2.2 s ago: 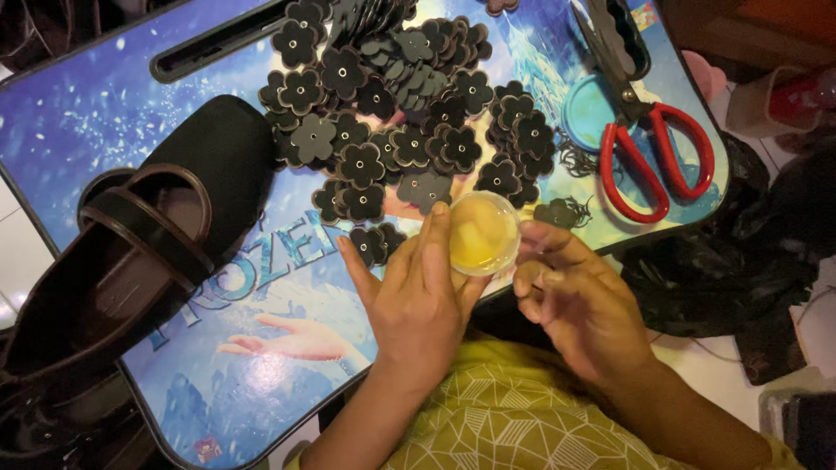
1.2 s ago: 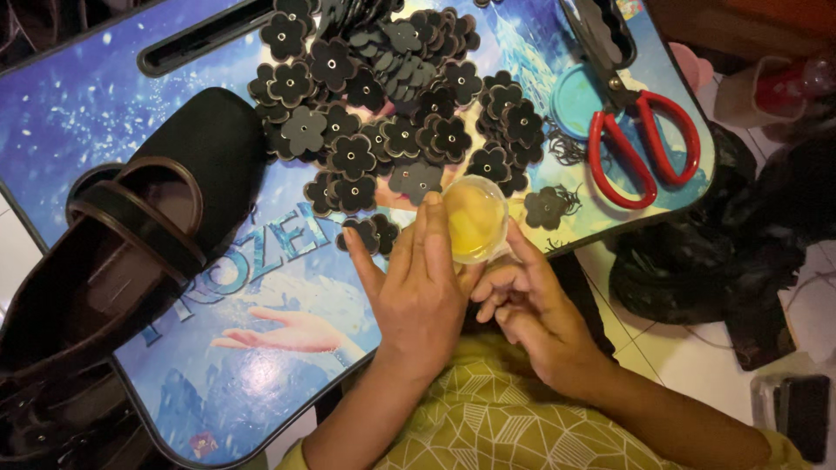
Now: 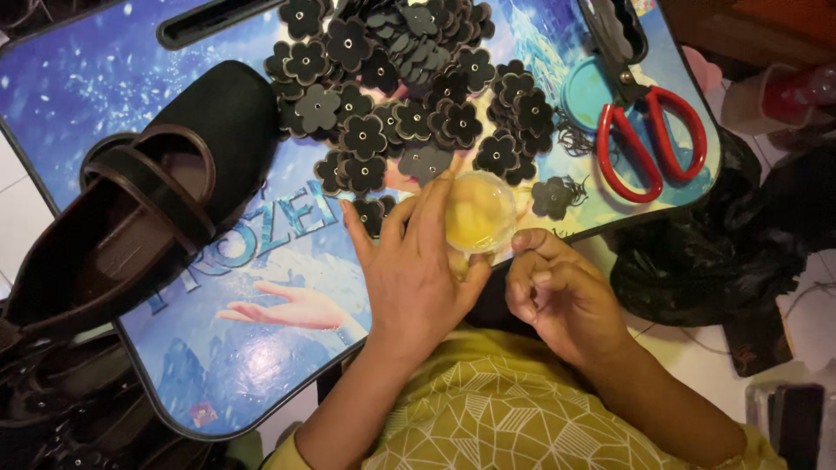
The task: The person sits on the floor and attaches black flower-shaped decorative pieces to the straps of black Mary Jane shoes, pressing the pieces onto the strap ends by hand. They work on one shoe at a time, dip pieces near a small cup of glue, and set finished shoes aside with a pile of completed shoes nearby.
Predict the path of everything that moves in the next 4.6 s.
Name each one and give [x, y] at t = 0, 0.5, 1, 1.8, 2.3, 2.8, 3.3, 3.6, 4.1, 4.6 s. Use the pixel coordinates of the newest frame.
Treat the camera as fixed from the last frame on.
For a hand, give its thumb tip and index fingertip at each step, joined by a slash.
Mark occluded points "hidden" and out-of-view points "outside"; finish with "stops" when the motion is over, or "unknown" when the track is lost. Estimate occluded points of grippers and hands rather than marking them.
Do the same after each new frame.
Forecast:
small plastic cup of yellow glue: [478, 213] [480, 218] [476, 216] [489, 208] [491, 195] stops
black flower piece: hidden hidden hidden hidden hidden hidden hidden hidden [391, 228] [432, 239]
left hand: [483, 259]/[441, 175] [486, 248]/[439, 194] [488, 242]/[430, 198] [487, 251]/[446, 157] [345, 207]/[330, 209] [326, 193]/[308, 200] [388, 178]/[369, 162] [371, 182]/[363, 167] [365, 230]/[340, 191] [408, 250]/[376, 194]
right hand: [546, 273]/[519, 246] [532, 280]/[516, 229] [531, 277]/[512, 219] [649, 258]/[718, 163] [571, 195]/[638, 113] [545, 183]/[552, 137] [494, 244]/[503, 190] [474, 265]/[487, 198] [498, 272]/[520, 213] [519, 295]/[511, 258]

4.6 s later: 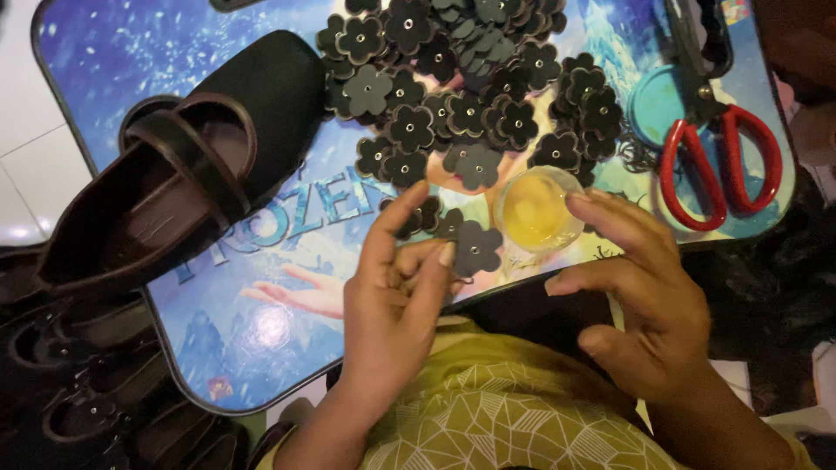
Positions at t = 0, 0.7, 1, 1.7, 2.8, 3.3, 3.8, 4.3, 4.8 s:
black flower piece: [473, 248] [495, 276] [491, 278] [501, 293] [492, 288] [484, 293] [462, 279] [464, 283] [472, 283]
left hand: [446, 256]/[418, 193] [464, 277]/[440, 210] [464, 277]/[440, 211] [474, 286]/[456, 219] [460, 294]/[442, 226] [457, 295]/[433, 221] [434, 284]/[403, 217] [437, 287]/[409, 221] [442, 286]/[417, 220]
right hand: [569, 328]/[560, 283] [540, 300]/[511, 281] [533, 304]/[499, 281] [539, 292]/[564, 207] [536, 303]/[499, 294] [536, 290]/[502, 285] [546, 277]/[557, 246] [511, 267]/[567, 244] [523, 312]/[566, 276]

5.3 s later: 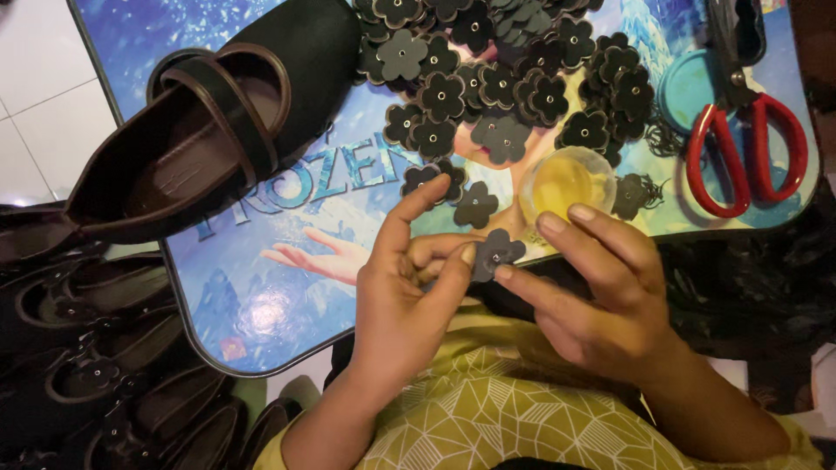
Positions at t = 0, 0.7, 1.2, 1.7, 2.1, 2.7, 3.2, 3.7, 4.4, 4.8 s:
black Mary Jane shoe: [216, 124] [216, 124] [210, 111] [259, 221] [257, 223] [250, 227] [254, 229] [260, 230] [194, 205] [251, 211]
black flower piece: [495, 256] [500, 298] [419, 238] [297, 307] [288, 302] [293, 286] [291, 284] [289, 279] [251, 240] [303, 235]
left hand: [468, 256]/[441, 186] [475, 287]/[471, 205] [277, 158]/[240, 152] [193, 285]/[273, 256] [189, 295]/[287, 267] [295, 311]/[299, 279] [286, 289]/[282, 311] [285, 277]/[277, 310] [254, 239]/[227, 265] [308, 235]/[280, 247]
right hand: [541, 285]/[507, 273] [524, 279]/[536, 236] [458, 241]/[460, 145] [333, 292]/[279, 191] [319, 285]/[265, 186] [328, 275]/[280, 189] [326, 277]/[294, 198] [331, 275]/[298, 201] [577, 293]/[687, 172] [659, 247]/[773, 162]

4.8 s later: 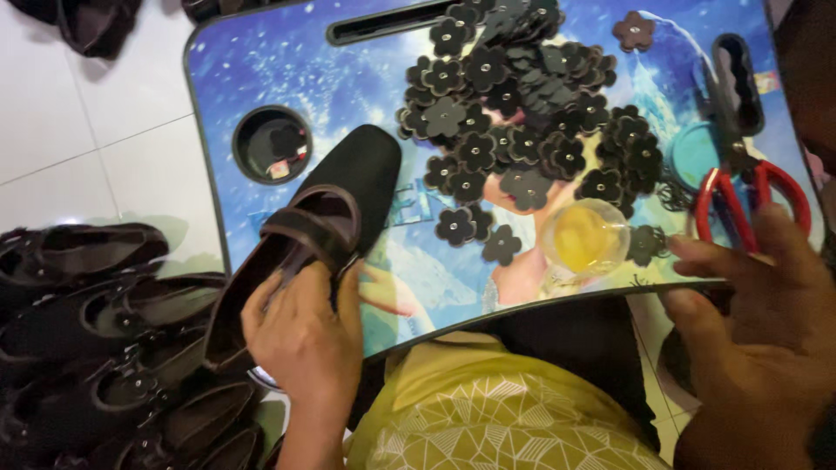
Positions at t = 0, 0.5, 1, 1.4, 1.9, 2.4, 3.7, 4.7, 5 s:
black Mary Jane shoe: [308, 242] [308, 201] stops
black flower piece: [350, 265] [348, 229] stops
black flower piece: hidden hidden hidden hidden [500, 216] [466, 257] [527, 292] [521, 296] [511, 296]
left hand: [354, 265]/[329, 275] [361, 243]/[292, 209] [491, 61]/[499, 9] [498, 70]/[494, 34] [493, 220]/[486, 210] [466, 275]/[447, 232] [496, 307]/[463, 222] [492, 308]/[469, 229] [478, 301]/[456, 221]
right hand: [675, 294]/[773, 222] [654, 259]/[736, 184] [643, 259]/[706, 196] [606, 276]/[629, 232] [556, 295]/[581, 243] [579, 322]/[613, 274] [577, 316]/[546, 292] [560, 318]/[529, 292] [587, 305]/[565, 285]

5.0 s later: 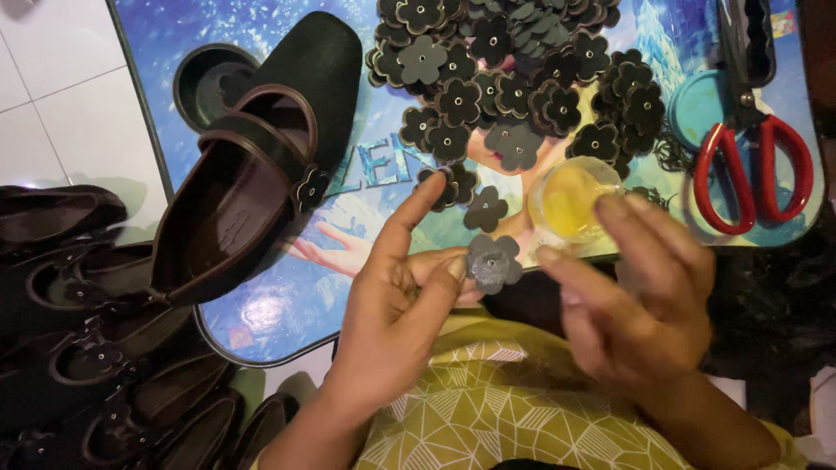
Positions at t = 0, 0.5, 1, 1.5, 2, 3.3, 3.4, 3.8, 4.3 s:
black Mary Jane shoe: [259, 159] [259, 159] [254, 153] [287, 156] [314, 170] [307, 253] [307, 255] [310, 257] [317, 262]
black flower piece: [492, 262] [496, 295] [521, 282] [493, 286] [395, 281] [326, 286] [327, 288] [328, 290] [340, 300]
left hand: [457, 268]/[434, 180] [459, 295]/[466, 200] [228, 148]/[270, 92] [258, 198]/[235, 189] [315, 229]/[287, 216] [327, 304]/[303, 295] [328, 303]/[304, 297] [326, 303]/[306, 299] [350, 318]/[318, 311]
right hand: [573, 272]/[551, 251] [538, 297]/[536, 275] [557, 282]/[621, 213] [528, 287]/[588, 210] [443, 278]/[444, 170] [372, 270]/[328, 171] [372, 270]/[333, 173] [370, 273]/[336, 183] [381, 286]/[341, 193]

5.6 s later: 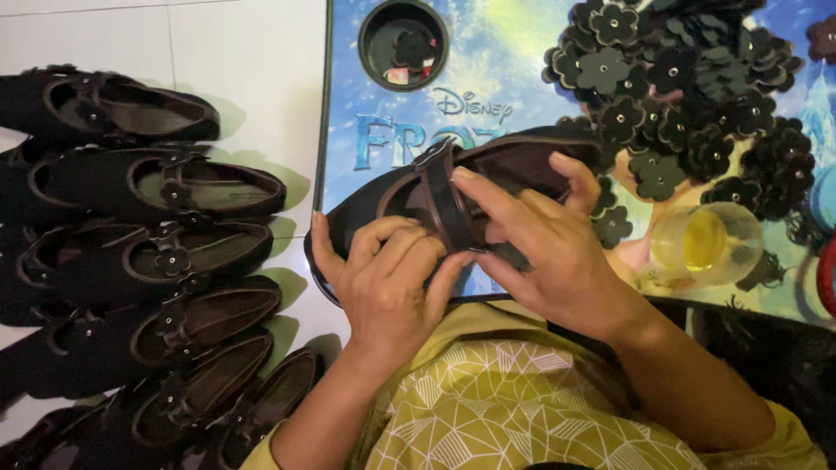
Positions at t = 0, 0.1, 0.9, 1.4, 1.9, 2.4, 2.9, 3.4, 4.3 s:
black Mary Jane shoe: [451, 206] [446, 203] [427, 203] [405, 191] [422, 167] [452, 171] stops
black flower piece: [470, 256] [472, 253] [444, 249] [426, 236] [439, 218] [464, 215] stops
black flower piece: hidden hidden hidden hidden hidden hidden [687, 163] [666, 200] [676, 281]
left hand: [465, 254]/[441, 252] [461, 257]/[440, 252] [449, 257]/[417, 253] [426, 247]/[409, 235] [445, 217]/[339, 176] [684, 198]/[705, 156] [667, 185]/[688, 146] [648, 204]/[683, 161] [639, 289]/[660, 223]
right hand: [478, 262]/[466, 177] [475, 262]/[463, 181] [788, 218]/outside [724, 143]/outside [758, 154]/outside [690, 294]/[744, 247] [662, 303]/[717, 249] [669, 335]/[721, 288] [726, 335]/[721, 297]

